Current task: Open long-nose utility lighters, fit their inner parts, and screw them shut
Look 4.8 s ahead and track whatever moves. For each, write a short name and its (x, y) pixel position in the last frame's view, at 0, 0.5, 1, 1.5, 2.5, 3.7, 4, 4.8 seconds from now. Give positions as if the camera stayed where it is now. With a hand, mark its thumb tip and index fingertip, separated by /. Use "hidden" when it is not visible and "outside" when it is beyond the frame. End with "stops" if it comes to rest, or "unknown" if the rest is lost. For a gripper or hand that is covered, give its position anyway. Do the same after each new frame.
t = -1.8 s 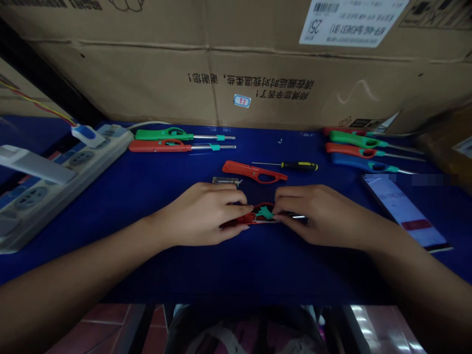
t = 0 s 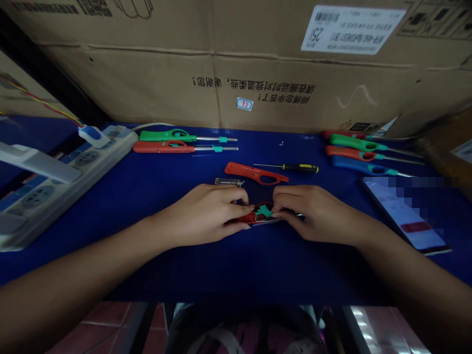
red lighter body with long metal nozzle: (257, 214) (256, 215) (256, 214) (258, 213) (263, 207) (262, 204) stops
left hand: (249, 223)/(252, 212) (248, 223)/(251, 212) (245, 222)/(255, 209) (244, 222)/(266, 215) (242, 211)/(272, 207) (246, 209)/(266, 197) (246, 209)/(265, 201) (247, 212)/(264, 205)
right hand: (279, 212)/(279, 220) (278, 213)/(278, 221) (273, 218)/(275, 217) (273, 204)/(281, 201) (281, 216)/(281, 215) (280, 203)/(280, 200) (274, 209)/(275, 209) (276, 206)/(271, 210)

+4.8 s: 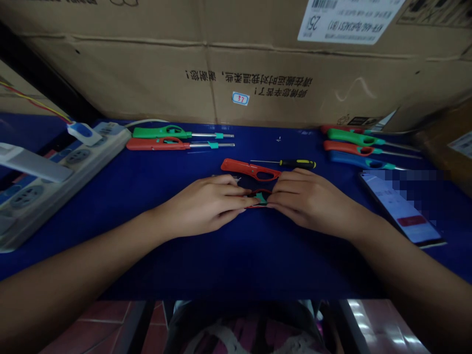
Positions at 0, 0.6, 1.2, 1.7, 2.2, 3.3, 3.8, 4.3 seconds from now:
clear fuel tank: (225, 179) (225, 179) (225, 179) (225, 179) (226, 179) (235, 202) stops
left hand: (244, 209)/(261, 202) (241, 211)/(260, 206) (246, 209)/(259, 199) (247, 209)/(261, 199) (245, 208)/(261, 183) (241, 208)/(248, 207) stops
right hand: (272, 203)/(268, 207) (273, 203)/(270, 208) (271, 204)/(270, 208) (266, 202)/(260, 198) (268, 208)/(256, 202) (261, 202)/(254, 203) stops

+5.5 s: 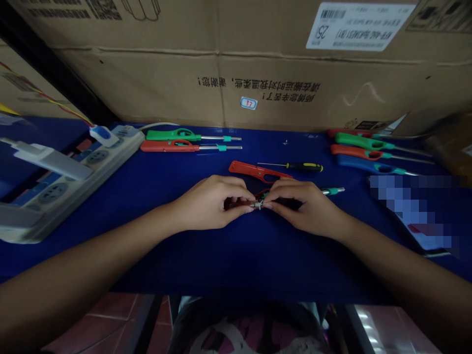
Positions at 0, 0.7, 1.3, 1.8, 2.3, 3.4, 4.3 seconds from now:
right hand: (266, 205)/(260, 209) (267, 204)/(262, 207) (267, 204)/(264, 206) (267, 204)/(266, 209) (271, 197)/(269, 202) (271, 201)/(262, 197) (266, 205)/(258, 195)

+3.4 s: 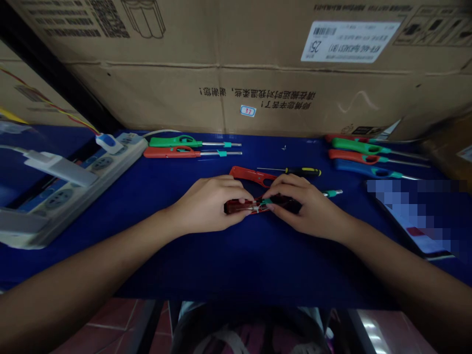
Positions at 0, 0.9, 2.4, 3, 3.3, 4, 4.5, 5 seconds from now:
left hand: (247, 210)/(253, 206) (253, 208)/(253, 205) (253, 207)/(248, 209) (253, 206)/(255, 206) (252, 207)/(255, 209) (247, 202)/(246, 200) (250, 208)/(262, 206) (247, 210)/(267, 211)
right hand: (271, 205)/(262, 201) (266, 209)/(258, 199) (267, 210)/(260, 201) (269, 202)/(264, 198) (266, 204)/(264, 199) (288, 196)/(285, 196) (297, 205)/(294, 209) (293, 209)/(294, 214)

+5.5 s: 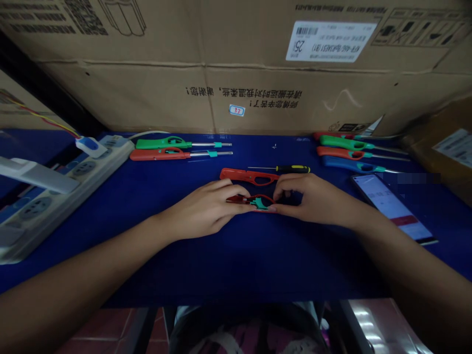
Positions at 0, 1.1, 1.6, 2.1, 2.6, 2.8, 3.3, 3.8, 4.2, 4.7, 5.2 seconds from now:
left hand: (237, 210)/(259, 208) (239, 211)/(257, 209) (240, 211)/(257, 209) (243, 211)/(255, 210) (240, 211)/(257, 211) (240, 207)/(255, 203) (235, 204)/(242, 200) (227, 209)/(228, 207) (228, 202)/(231, 204) (241, 210)/(246, 204) (243, 208)/(246, 203)
right hand: (270, 209)/(276, 206) (272, 207)/(264, 202) (273, 208)/(264, 201) (274, 209)/(263, 200) stops

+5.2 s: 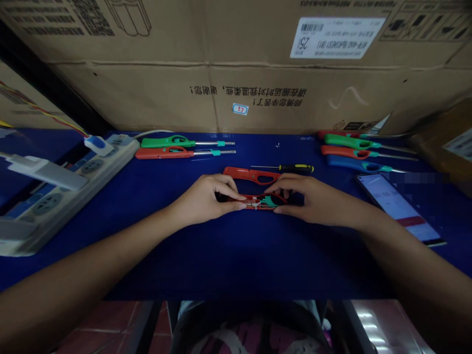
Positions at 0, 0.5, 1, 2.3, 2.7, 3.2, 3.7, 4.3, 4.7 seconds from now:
red lighter cover shell: (252, 175) (252, 175) (254, 175) (254, 200) stops
left hand: (246, 206)/(249, 201) (239, 196)/(243, 187) (235, 182)/(237, 174) (237, 208)/(243, 197) (239, 210)/(244, 200) (240, 212)/(245, 200) (236, 206)/(244, 197) (248, 206)/(247, 203) (249, 208)/(253, 202)
right hand: (276, 210)/(265, 196) (291, 209)/(293, 210) (284, 183)/(279, 178) (276, 207)/(274, 198) (277, 206)/(272, 198) (273, 207)/(266, 197) (273, 208)/(270, 198) (264, 206)/(259, 200) (267, 204)/(262, 201)

